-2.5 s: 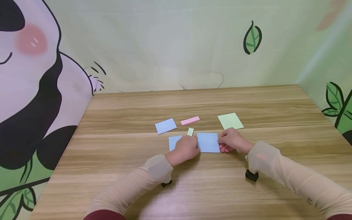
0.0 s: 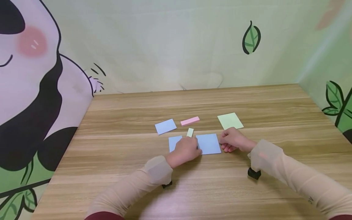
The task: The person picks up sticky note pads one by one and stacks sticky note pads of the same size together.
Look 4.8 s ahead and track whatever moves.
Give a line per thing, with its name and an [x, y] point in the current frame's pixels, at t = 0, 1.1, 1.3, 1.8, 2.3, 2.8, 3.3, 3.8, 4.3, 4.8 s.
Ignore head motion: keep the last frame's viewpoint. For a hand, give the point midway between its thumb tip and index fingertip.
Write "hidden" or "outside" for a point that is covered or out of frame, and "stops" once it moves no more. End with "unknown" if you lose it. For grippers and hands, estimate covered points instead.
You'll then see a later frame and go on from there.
left hand: [194, 147] [194, 144] [194, 143] [196, 141] [197, 139] [197, 136] [198, 134] [199, 133] stops
right hand: [215, 140] [224, 136] [224, 135] [226, 133] [228, 131] [229, 131] [230, 130] [232, 129] [232, 128] [233, 126]

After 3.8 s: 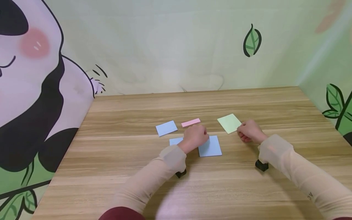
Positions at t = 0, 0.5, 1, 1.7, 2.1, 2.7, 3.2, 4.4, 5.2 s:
left hand: [200, 134] [200, 133] [201, 132] [204, 129] [205, 127] [209, 128] [212, 125] [211, 130] [209, 125]
right hand: [232, 131] [233, 130] [233, 128] [234, 127] [234, 126] [233, 126] [233, 126] [233, 126] [234, 122]

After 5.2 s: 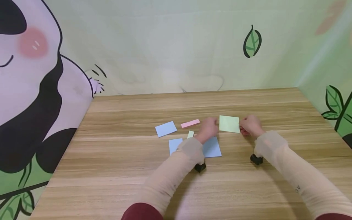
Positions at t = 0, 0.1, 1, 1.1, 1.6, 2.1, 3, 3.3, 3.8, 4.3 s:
green square sticky note pad: [229, 124] [229, 124] [229, 124] [230, 124] [231, 127] [232, 128] [231, 128] [232, 128] [235, 131] [236, 133]
left hand: [209, 126] [209, 126] [212, 126] [212, 126] [214, 128] [216, 128] [215, 129] [214, 129] [215, 130] [217, 131]

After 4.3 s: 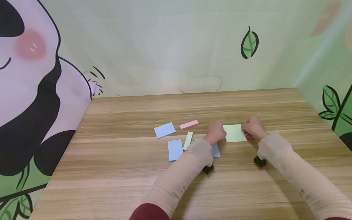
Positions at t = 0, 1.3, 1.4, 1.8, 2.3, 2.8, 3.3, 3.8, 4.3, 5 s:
green square sticky note pad: [235, 133] [237, 137] [237, 138] [237, 139] [238, 140] [238, 142] stops
left hand: [215, 132] [217, 135] [217, 135] [218, 138] [219, 140] [220, 143] [220, 144] [215, 138] [203, 135] [192, 137]
right hand: [237, 128] [238, 132] [238, 132] [238, 132] [238, 134] [239, 135] [238, 136] [234, 135] [228, 138] [225, 137]

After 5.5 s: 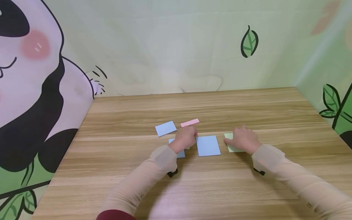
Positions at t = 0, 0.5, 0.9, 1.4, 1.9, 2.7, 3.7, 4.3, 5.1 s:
green square sticky note pad: [237, 142] [237, 143] [237, 141] [233, 141] [227, 141] [218, 143] [210, 145] stops
right hand: [224, 134] [224, 135] [224, 133] [220, 132] [216, 132] [207, 134] [200, 137] [198, 138] [212, 132]

